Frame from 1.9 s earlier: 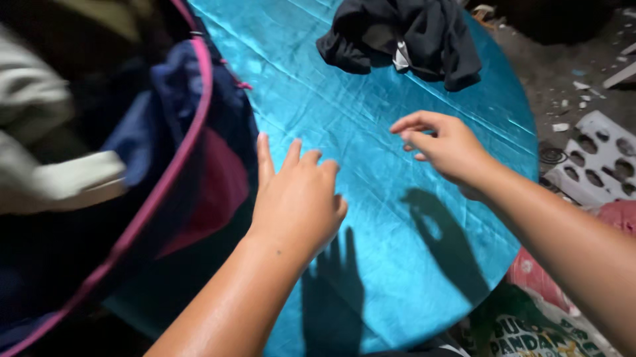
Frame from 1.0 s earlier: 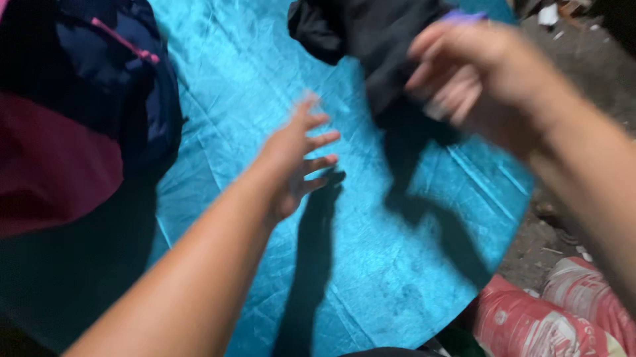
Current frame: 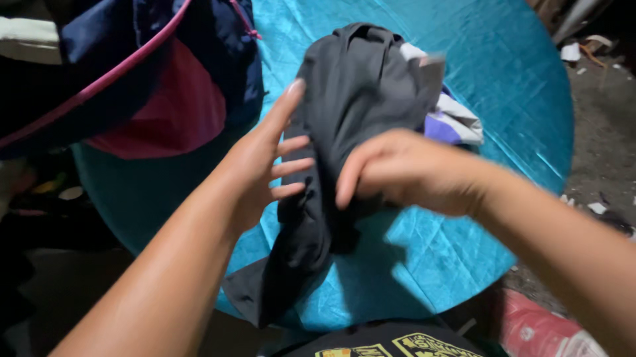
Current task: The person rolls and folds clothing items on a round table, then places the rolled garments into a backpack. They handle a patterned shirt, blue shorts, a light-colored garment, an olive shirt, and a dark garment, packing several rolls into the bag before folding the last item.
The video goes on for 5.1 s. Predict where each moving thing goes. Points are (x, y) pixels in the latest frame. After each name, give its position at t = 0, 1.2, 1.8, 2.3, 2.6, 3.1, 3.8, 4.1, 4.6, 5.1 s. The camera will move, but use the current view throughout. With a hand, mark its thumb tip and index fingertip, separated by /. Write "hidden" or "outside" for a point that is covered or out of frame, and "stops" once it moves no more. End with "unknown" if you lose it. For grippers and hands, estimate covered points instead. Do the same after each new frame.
dark gray T-shirt: (343, 139) (277, 188) (268, 220) (281, 206) (267, 230) (329, 213) (333, 173) (339, 116) (369, 238) (385, 117)
white garment with purple star pattern: (449, 114) (376, 107) (399, 96) (412, 93) (437, 73) (444, 83) stops
left hand: (316, 125)/(299, 131) (323, 202)/(287, 118) (289, 217)/(259, 171) (276, 229)/(260, 220) (248, 211)/(204, 185) (384, 95)/(391, 94) (317, 59)/(344, 77) (217, 19)/(262, 29) (228, 170)/(230, 180) (278, 151)/(226, 139)
right hand: (366, 180)/(351, 191) (341, 150)/(328, 138) (500, 37)/(482, 30) (362, 143)/(359, 148) (397, 104)/(397, 100) (341, 153)/(337, 134) (378, 161)/(365, 133) (490, 118)/(489, 89) (554, 171)/(551, 162) (454, 135)/(442, 129)

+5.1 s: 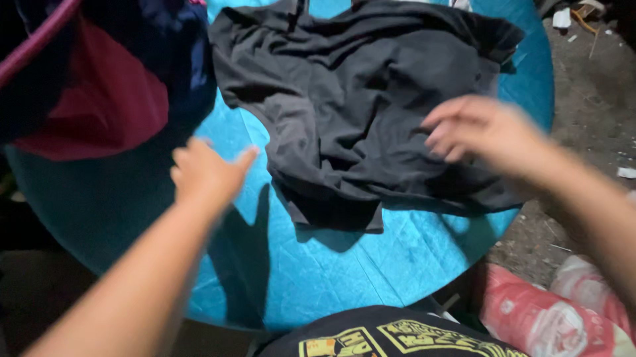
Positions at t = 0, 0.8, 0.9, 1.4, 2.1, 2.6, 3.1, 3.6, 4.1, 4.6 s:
dark gray T-shirt: (373, 109) (378, 113) (371, 115) (362, 111) (360, 94) (352, 119) (364, 147) (360, 108) (363, 111) (367, 140)
left hand: (259, 148)/(203, 135) (226, 131)/(233, 139) (174, 126)/(192, 125) (301, 158)/(299, 186) (196, 146)/(210, 156) (234, 177)/(230, 192) (207, 235)/(191, 229) (198, 163)/(151, 176) (203, 195)/(180, 193) (238, 118)/(226, 111)
right hand: (446, 129)/(434, 121) (344, 193)/(326, 228) (349, 186)/(328, 220) (365, 160)/(343, 168) (425, 119)/(386, 145) (534, 137)/(516, 144) (588, 173)/(576, 167) (503, 132)/(502, 130) (451, 186)/(452, 175) (486, 75)/(491, 56)

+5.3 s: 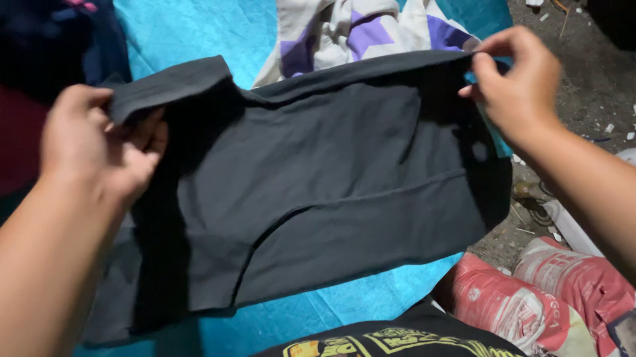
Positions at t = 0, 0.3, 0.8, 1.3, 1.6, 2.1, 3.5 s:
dark gray T-shirt: (303, 188) (284, 210) (301, 209) (304, 203) (276, 206) (184, 250) (180, 250)
left hand: (104, 93)/(120, 102) (61, 272)/(90, 270) (183, 215)/(147, 166) (170, 211)/(122, 177) (100, 246)/(49, 223) (75, 303)/(61, 299) (186, 299)/(186, 280)
right hand: (480, 57)/(483, 55) (502, 154)/(507, 153) (409, 178)/(411, 154) (457, 159)/(502, 146) (393, 122)/(406, 98) (143, 214)/(163, 164) (229, 326)/(195, 296)

